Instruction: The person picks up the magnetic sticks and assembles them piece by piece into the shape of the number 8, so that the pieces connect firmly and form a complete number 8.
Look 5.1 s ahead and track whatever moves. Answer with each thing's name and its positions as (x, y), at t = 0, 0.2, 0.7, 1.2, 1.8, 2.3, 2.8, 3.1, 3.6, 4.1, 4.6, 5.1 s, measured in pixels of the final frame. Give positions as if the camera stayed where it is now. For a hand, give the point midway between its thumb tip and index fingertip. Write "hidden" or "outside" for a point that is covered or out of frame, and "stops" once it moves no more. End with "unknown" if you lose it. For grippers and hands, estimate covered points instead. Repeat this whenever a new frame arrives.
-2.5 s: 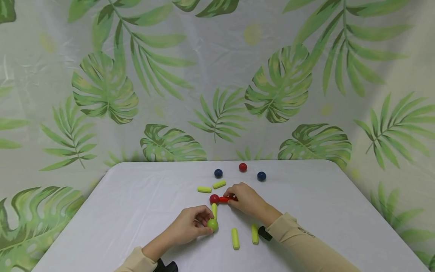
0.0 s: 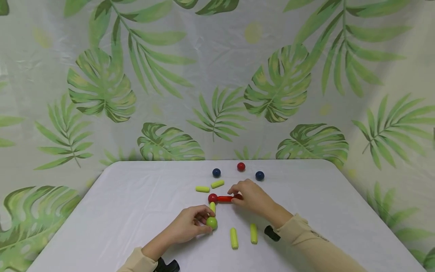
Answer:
yellow-green magnetic stick: (234, 238) (234, 238) (234, 238) (234, 238) (233, 236) (233, 236) (232, 235) (231, 232) (228, 223) (224, 223) stops
right hand: (234, 198) (236, 200) (237, 220) (236, 232) (234, 238) (233, 237) (234, 236) (235, 233) (233, 224) (229, 223) stops

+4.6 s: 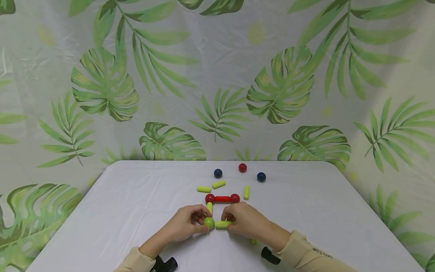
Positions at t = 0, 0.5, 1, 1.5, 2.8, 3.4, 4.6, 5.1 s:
right hand: (228, 225) (228, 224) (228, 224) (231, 221) (264, 178) (266, 176) (263, 177) (264, 181)

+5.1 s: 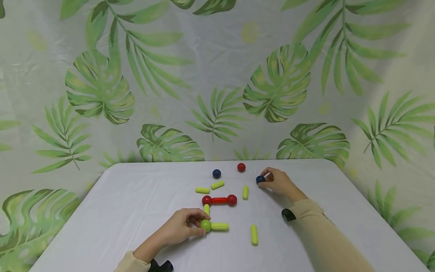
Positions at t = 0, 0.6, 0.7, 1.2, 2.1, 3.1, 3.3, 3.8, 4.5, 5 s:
dark blue magnetic ball: (260, 180) (259, 187) (258, 188) (252, 199) (237, 219) (234, 226) stops
left hand: (211, 225) (211, 225) (211, 224) (211, 224) (211, 224) (212, 209) (211, 204) stops
right hand: (263, 180) (262, 187) (261, 189) (254, 199) (240, 220) (237, 228) (237, 228) (237, 228) (250, 219) (253, 227)

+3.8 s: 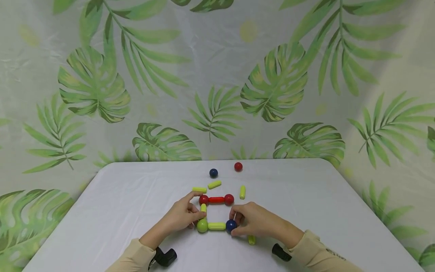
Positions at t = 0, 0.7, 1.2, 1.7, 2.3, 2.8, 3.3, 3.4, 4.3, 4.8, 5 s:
yellow-green magnetic stick: (251, 239) (251, 239) (251, 234) (251, 233) (253, 230) (250, 220) (241, 212) (241, 211) (233, 212) stops
right hand: (234, 228) (247, 218) (250, 226) (251, 229) (254, 227) (250, 215) (244, 208) (243, 208) (236, 209) stops

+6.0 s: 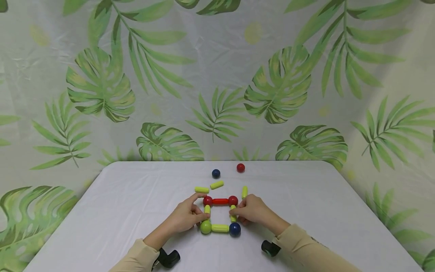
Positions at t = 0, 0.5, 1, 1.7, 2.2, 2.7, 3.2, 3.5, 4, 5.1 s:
left hand: (213, 204) (223, 216) (227, 228) (228, 227) (217, 204) (214, 205) (216, 205) (216, 205) (215, 203) (204, 187)
right hand: (237, 214) (237, 213) (237, 213) (238, 213) (238, 214) (239, 214) (240, 214) (242, 213) (242, 207) (219, 224)

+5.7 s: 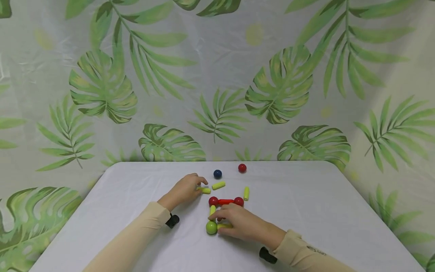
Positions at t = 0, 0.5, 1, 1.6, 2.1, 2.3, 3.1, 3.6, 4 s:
yellow-green magnetic stick: (204, 190) (204, 190) (203, 190) (198, 193) (193, 209) (193, 217) (208, 242) (212, 239) (211, 239)
left hand: (207, 188) (207, 189) (207, 190) (201, 194) (197, 208) (198, 216) (212, 240) (216, 237) (217, 236)

